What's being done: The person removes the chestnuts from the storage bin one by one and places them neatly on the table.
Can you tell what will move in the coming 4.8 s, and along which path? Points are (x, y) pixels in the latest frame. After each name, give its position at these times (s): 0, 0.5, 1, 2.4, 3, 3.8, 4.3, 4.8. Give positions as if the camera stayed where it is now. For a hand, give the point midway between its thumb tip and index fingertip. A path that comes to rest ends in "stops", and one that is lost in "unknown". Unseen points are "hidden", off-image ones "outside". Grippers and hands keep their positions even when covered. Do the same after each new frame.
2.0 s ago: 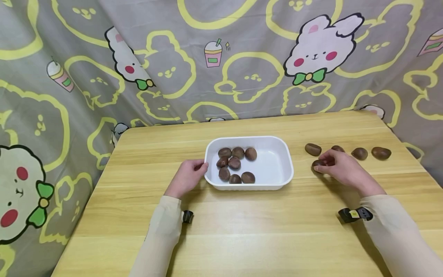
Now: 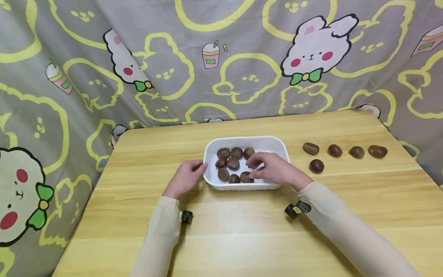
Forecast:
brown chestnut: (246, 178) (246, 178) (246, 178) (254, 161) (272, 155) (299, 152) (316, 155) (334, 164)
right hand: (249, 171) (244, 174) (246, 177) (254, 163) (272, 155) (301, 151) (318, 154) (337, 163)

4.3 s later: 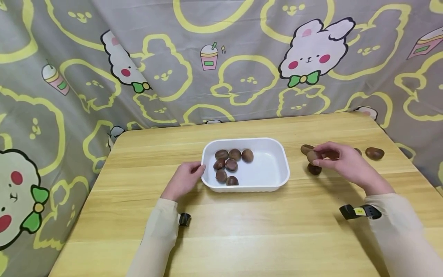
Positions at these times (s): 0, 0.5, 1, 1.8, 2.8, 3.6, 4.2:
brown chestnut: (314, 157) (332, 166) (334, 171) stops
right hand: (316, 156) (334, 164) (336, 170) (335, 158) (265, 151) (248, 156) (247, 156)

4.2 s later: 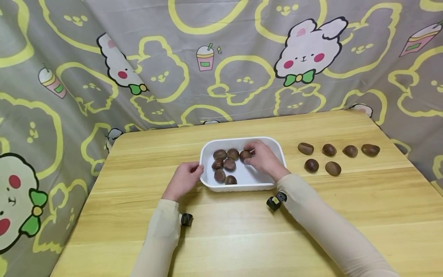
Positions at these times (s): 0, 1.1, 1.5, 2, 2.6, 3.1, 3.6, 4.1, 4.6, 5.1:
brown chestnut: (245, 156) (246, 159) (249, 153) (255, 151) (276, 148) (292, 148) (317, 148) (335, 151) (346, 159) (351, 170)
right hand: (245, 156) (244, 157) (247, 151) (254, 148) (276, 146) (294, 143) (319, 142) (336, 148) (350, 156) (354, 166)

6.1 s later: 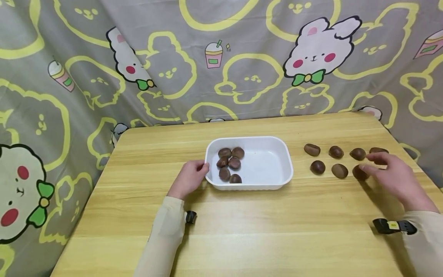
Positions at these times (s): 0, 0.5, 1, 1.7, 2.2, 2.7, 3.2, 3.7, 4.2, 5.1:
brown chestnut: (235, 179) (235, 179) (235, 179) (235, 179) (236, 179) (236, 178) (241, 174) (250, 169) (269, 159) (307, 149)
right hand: (366, 160) (326, 148) (264, 161) (237, 175) (234, 180) (234, 181) (239, 174) (249, 169) (269, 158) (308, 146)

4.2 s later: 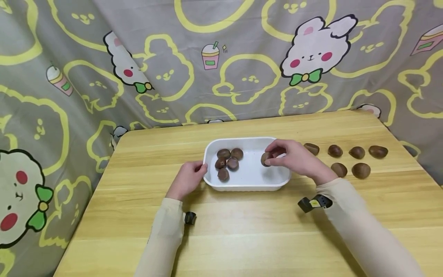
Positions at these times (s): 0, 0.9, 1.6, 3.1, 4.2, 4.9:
brown chestnut: (267, 159) (305, 149) (347, 151) (389, 174) stops
right hand: (267, 158) (305, 146) (348, 147) (391, 174) (394, 167) (340, 135)

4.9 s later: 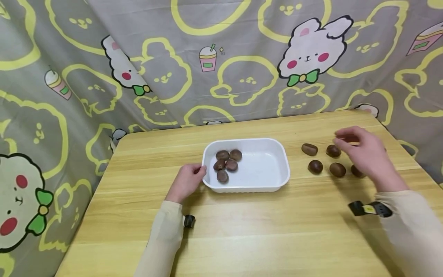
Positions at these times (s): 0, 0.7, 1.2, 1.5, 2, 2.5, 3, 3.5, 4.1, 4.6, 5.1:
brown chestnut: (232, 165) (232, 165) (232, 165) (232, 165) (230, 167) (231, 170) (229, 175) (234, 172) (245, 162) (263, 154) (291, 154)
right hand: (337, 136) (254, 154) (236, 162) (234, 164) (231, 168) (231, 169) (229, 173) (237, 170) (246, 160) (266, 152) (294, 150)

